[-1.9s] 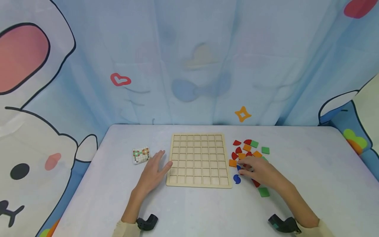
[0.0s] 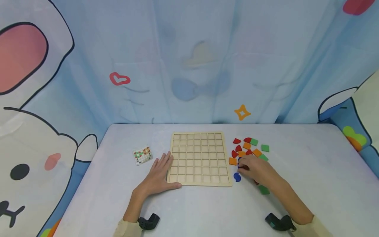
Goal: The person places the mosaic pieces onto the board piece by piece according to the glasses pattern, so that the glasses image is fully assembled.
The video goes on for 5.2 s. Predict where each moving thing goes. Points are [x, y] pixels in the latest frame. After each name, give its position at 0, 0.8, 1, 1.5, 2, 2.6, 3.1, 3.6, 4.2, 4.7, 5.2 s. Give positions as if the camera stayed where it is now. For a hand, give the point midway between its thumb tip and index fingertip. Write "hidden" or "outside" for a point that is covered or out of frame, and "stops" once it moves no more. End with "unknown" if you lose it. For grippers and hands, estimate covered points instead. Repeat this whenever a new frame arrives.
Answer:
blue semicircle piece: [240, 166] [215, 177] [216, 177] stops
right hand: [247, 168] [221, 179] [222, 180] [223, 180] [224, 180] [225, 182] [224, 180] [234, 166] [247, 162] stops

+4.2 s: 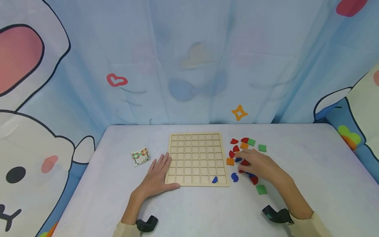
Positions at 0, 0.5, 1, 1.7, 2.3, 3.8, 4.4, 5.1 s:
blue semicircle piece: [238, 160] [238, 160] [237, 160] [238, 162] [237, 162] [221, 171] stops
right hand: [245, 162] [245, 162] [245, 163] [245, 166] [243, 163] [229, 172] [227, 173] [229, 170]

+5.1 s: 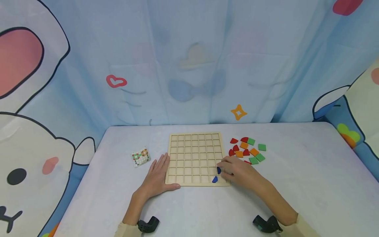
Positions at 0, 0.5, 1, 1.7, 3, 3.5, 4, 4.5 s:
blue semicircle piece: [234, 175] [234, 175] [234, 175] [236, 166] hidden [237, 166] [237, 167] [230, 164]
right hand: [229, 169] [247, 168] [240, 175] [242, 166] [243, 164] [244, 167] [243, 169] [237, 166]

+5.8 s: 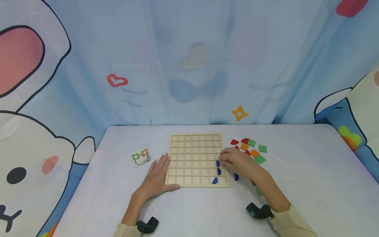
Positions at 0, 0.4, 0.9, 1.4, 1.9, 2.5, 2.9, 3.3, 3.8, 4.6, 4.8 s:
red quarter-circle piece: [247, 153] [247, 153] [247, 154] [247, 155] [248, 153] [242, 146] [229, 149] [219, 154] [219, 152] stops
right hand: [230, 161] [250, 154] [253, 156] [253, 156] [254, 156] [247, 145] [237, 148] [231, 153] [226, 153] stops

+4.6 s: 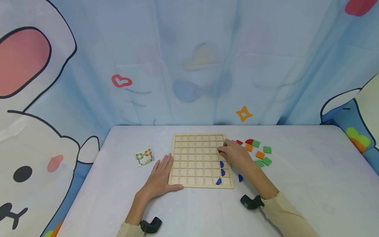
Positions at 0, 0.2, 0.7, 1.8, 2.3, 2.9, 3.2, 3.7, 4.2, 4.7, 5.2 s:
right hand: [229, 151] [230, 152] [231, 157] [231, 158] [228, 160] [254, 143] [259, 145] [255, 149] stops

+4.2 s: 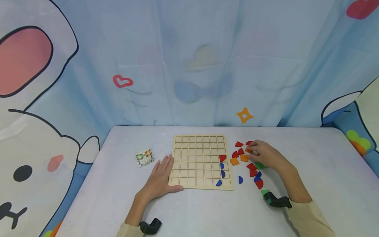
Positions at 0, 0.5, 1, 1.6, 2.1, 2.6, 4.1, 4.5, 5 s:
orange square piece: [249, 150] [249, 151] [249, 150] [232, 150] [223, 151] stops
right hand: [255, 154] [257, 153] [256, 151] [241, 152] [231, 151] [230, 152] [255, 153] [246, 154] [253, 155]

